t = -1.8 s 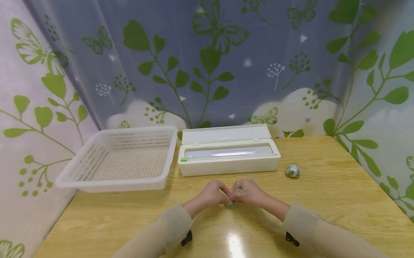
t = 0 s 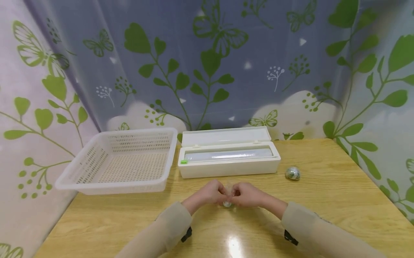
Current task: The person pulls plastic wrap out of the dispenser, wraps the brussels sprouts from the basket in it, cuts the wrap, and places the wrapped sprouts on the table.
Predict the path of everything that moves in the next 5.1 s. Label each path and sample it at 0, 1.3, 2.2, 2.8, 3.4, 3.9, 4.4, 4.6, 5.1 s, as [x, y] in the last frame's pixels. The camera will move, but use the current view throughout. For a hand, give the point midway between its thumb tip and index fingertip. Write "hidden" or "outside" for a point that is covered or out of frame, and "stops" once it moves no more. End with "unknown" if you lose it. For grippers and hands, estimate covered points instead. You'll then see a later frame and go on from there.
brussels sprout in plastic wrap: [227, 203] [226, 197] [228, 201] [228, 204] [229, 199] [228, 182] [225, 191] stops
left hand: [227, 197] [226, 190] [227, 191] [223, 195] [227, 194] [225, 181] [223, 189] [224, 194] [224, 190]
right hand: [229, 196] [229, 190] [230, 192] [226, 195] [229, 196] [228, 185] [227, 186] [228, 188] [227, 192]

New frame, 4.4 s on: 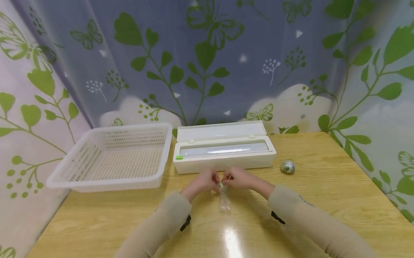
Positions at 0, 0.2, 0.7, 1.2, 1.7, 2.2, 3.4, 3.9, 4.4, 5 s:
brussels sprout in plastic wrap: [221, 186] [224, 189] [224, 188] [222, 192] [224, 203] [225, 204] [224, 180] [226, 179] stops
left hand: [219, 185] [220, 189] [220, 185] [219, 191] [220, 195] [223, 200] [224, 178] [226, 177] [222, 171] [222, 174]
right hand: [223, 181] [224, 183] [223, 188] [221, 187] [226, 198] [226, 199] [224, 175] [227, 174] [223, 172] [222, 174]

